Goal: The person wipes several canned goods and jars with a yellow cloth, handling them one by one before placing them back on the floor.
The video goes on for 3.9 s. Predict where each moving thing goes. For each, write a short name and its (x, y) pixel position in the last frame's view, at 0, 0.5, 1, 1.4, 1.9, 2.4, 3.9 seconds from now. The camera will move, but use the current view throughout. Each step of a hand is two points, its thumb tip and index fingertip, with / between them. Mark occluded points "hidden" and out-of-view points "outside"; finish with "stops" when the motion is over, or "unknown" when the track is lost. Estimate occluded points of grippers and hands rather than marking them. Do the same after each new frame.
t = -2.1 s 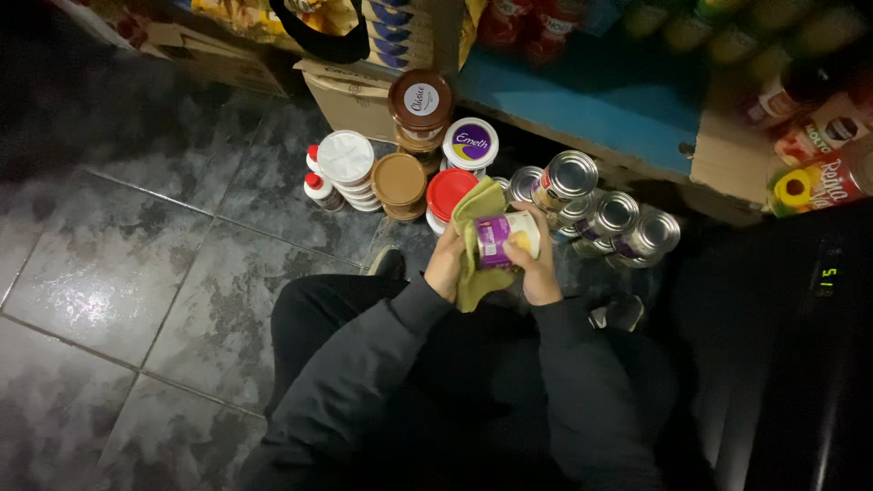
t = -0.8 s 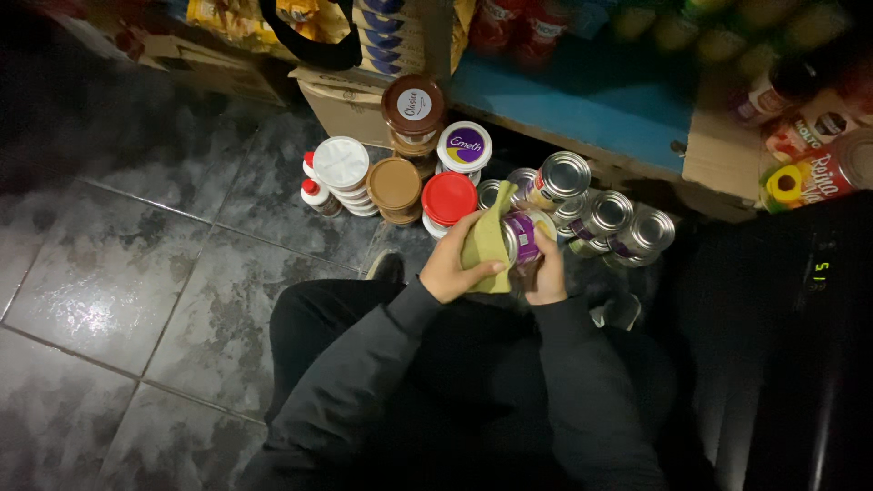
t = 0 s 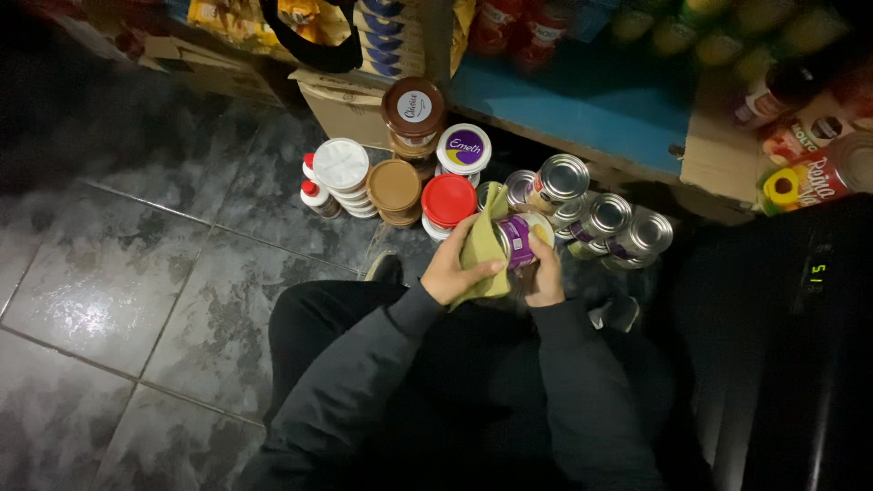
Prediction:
yellow cloth: (484, 245) (474, 251) (480, 251) (467, 232) (476, 224) (473, 251) (478, 273)
tin can with purple and cream label: (522, 239) (510, 245) (523, 241) (513, 241) (503, 246) (517, 241) (520, 238)
left hand: (509, 271)/(490, 215) (470, 235)/(466, 211) (496, 265)/(491, 214) (470, 234)/(459, 209) (464, 232)/(474, 216) (471, 245)/(470, 234) (509, 269)/(485, 234)
right hand: (531, 232)/(527, 228) (509, 254)/(521, 215) (546, 215)/(532, 224) (531, 218)/(522, 231) (519, 224)/(510, 245) (533, 226)/(532, 225) (539, 217)/(525, 222)

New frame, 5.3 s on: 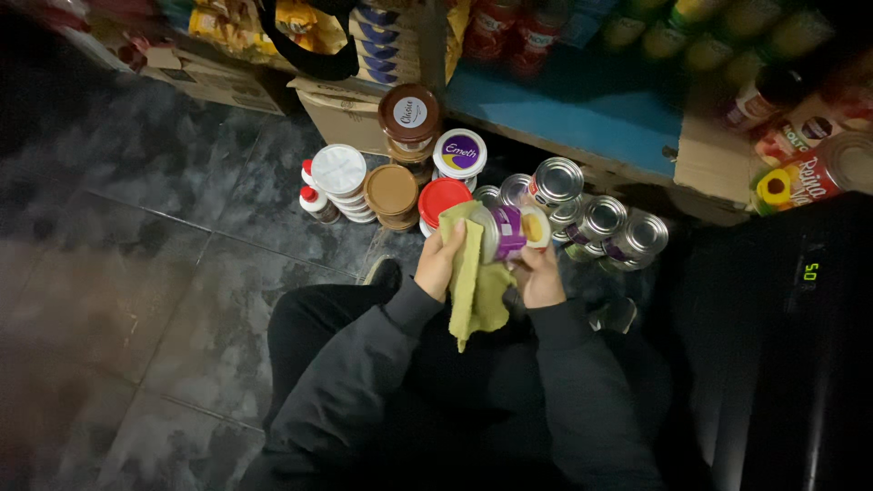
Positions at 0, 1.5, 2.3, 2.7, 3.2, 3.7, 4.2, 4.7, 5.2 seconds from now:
yellow cloth: (471, 276) (470, 250) (483, 269) (482, 277) (478, 274) (477, 275) (474, 271) (479, 258) (477, 260)
left hand: (468, 220)/(475, 221) (499, 251)/(483, 205) (471, 222)/(481, 224) (507, 258)/(481, 234) (505, 262)/(480, 238) (506, 267)/(484, 235) (476, 228)/(473, 232) (507, 269)/(488, 235) (504, 268)/(490, 231)
right hand: (519, 247)/(520, 207) (488, 289)/(519, 209) (519, 252)/(522, 198) (521, 230)/(512, 200) (525, 227)/(517, 210) (528, 224)/(523, 213) (522, 228)/(519, 212) (537, 216)/(521, 209) (533, 215)/(519, 210)

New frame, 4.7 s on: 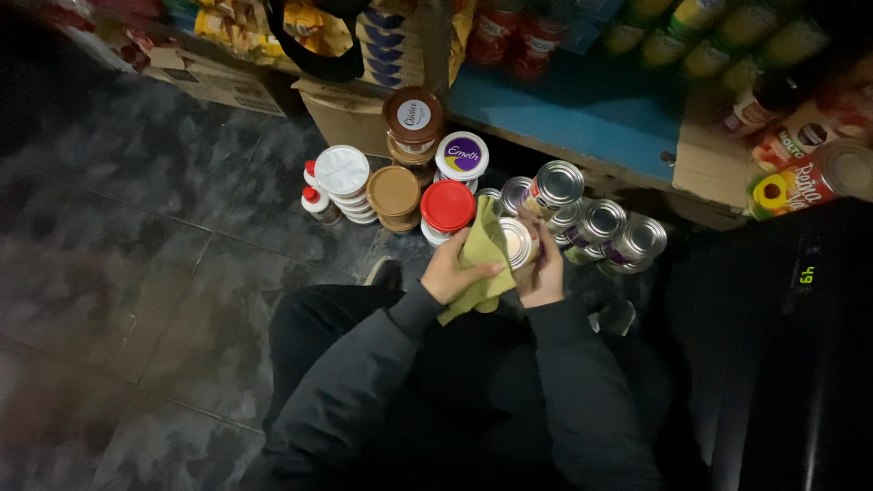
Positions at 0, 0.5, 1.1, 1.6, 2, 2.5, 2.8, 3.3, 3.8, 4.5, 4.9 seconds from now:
left hand: (508, 270)/(490, 236) (506, 269)/(492, 233) (493, 247)/(485, 232) (515, 267)/(494, 222) (511, 269)/(499, 227) (487, 240)/(485, 233) (485, 238)/(483, 230) (502, 278)/(491, 228) (515, 276)/(490, 221) (488, 240)/(488, 232) (503, 254)/(487, 232)
right hand: (538, 218)/(522, 211) (535, 218)/(520, 212) (521, 230)/(518, 206) (526, 229)/(519, 206) (523, 229)/(518, 205) (528, 238)/(524, 205) (530, 239)/(526, 205) (535, 228)/(524, 203) (530, 231)/(520, 208) (538, 230)/(530, 201) (523, 231)/(518, 206)

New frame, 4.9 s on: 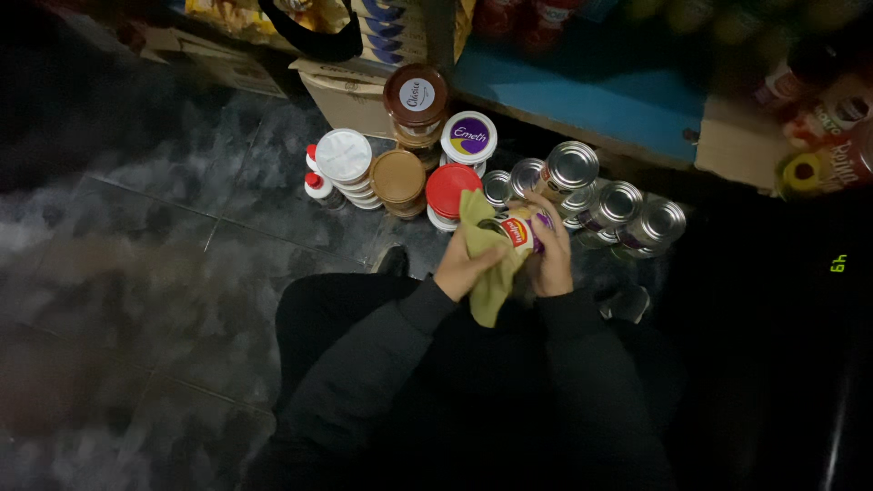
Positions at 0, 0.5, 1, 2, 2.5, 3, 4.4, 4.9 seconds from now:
yellow cloth: (488, 261) (484, 253) (490, 256) (485, 262) (483, 260) (478, 246) (472, 258) (474, 253)
left hand: (512, 241)/(495, 217) (494, 238)/(491, 228) (518, 262)/(496, 216) (505, 232)/(493, 210) (511, 246)/(491, 209) (492, 219)/(482, 202) (503, 245)/(487, 210) (511, 257)/(494, 208)
right hand: (532, 218)/(527, 190) (551, 212)/(534, 186) (542, 213)/(528, 190) (524, 226)/(524, 190) (523, 228)/(526, 190) (494, 259)/(528, 191) (513, 257)/(532, 195) (524, 254)/(534, 199)

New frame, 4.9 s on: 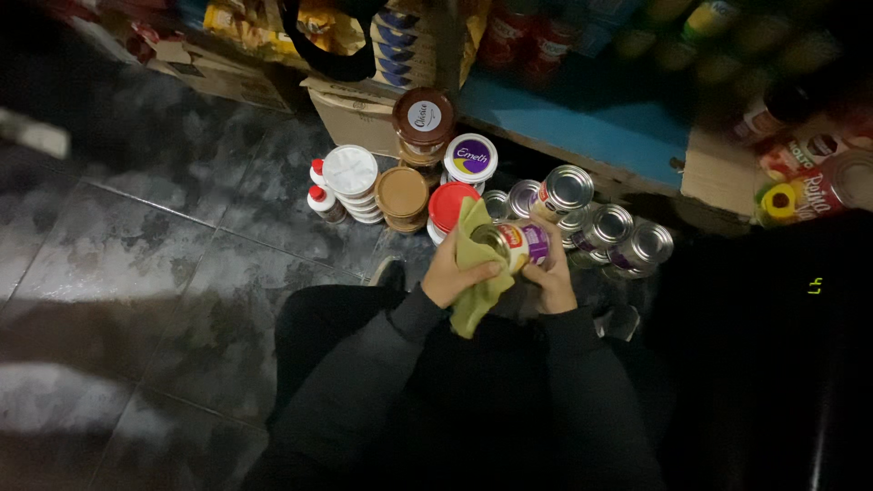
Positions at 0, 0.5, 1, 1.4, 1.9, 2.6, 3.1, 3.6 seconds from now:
yellow cloth: (476, 267) (476, 266) (474, 271) (476, 263) (469, 264) (482, 275) (495, 294) (494, 296)
tin can with purple and cream label: (517, 244) (520, 241) (511, 246) (515, 238) (513, 250) (530, 268) (616, 298) (633, 216)
left hand: (512, 272)/(495, 224) (508, 259)/(497, 235) (508, 259)/(487, 218) (510, 261)/(498, 232) (482, 233)/(480, 224) (511, 281)/(496, 248) (511, 266)/(506, 252) (522, 284)/(508, 280)
right hand: (526, 268)/(534, 216) (539, 258)/(542, 211) (514, 264)/(535, 221) (533, 258)/(539, 215) (497, 279)/(526, 226) (523, 299)/(552, 238) (623, 290)/(607, 284) (591, 227)/(646, 212)

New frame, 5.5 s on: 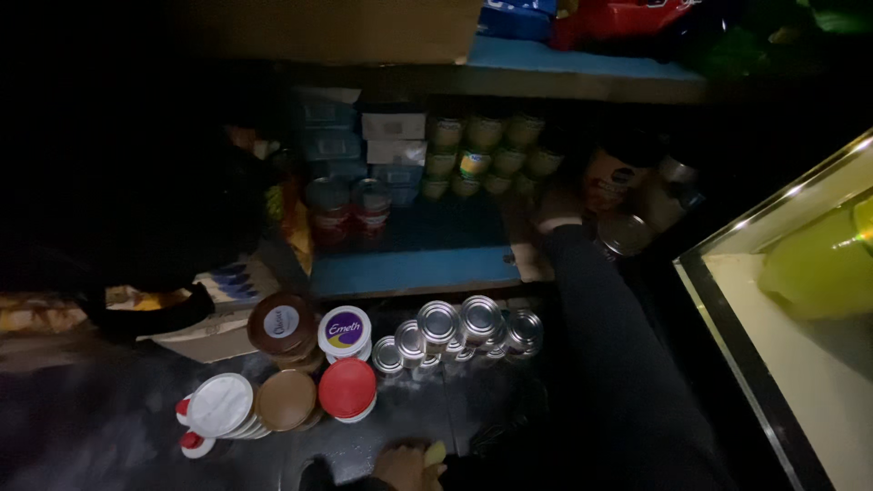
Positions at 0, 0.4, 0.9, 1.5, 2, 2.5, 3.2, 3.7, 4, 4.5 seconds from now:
yellow cloth: (434, 457) (428, 468) (384, 429) (382, 413) (382, 411) (395, 420) (399, 424) (397, 422) (398, 419) (387, 418)
tin can with purple and cream label: (546, 202) (526, 233) (466, 342) (419, 379) (401, 409) (414, 396) (413, 402) (417, 397) (418, 397) (405, 412)
left hand: (447, 466)/(424, 458) (431, 445)/(424, 447) (367, 415)/(367, 389) (371, 396)/(364, 368) (371, 390)/(364, 373) (420, 417)/(391, 374) (421, 424)/(394, 379) (424, 424)/(387, 375) (423, 428)/(393, 378) (381, 393)/(375, 379)
right hand: (526, 207)/(541, 189) (516, 225)/(552, 204) (497, 304)/(479, 300) (451, 352)/(440, 338) (407, 397)/(402, 358) (440, 368)/(415, 344) (437, 367)/(420, 356) (433, 374)/(416, 347) (441, 369)/(413, 346) (422, 396)/(410, 361)

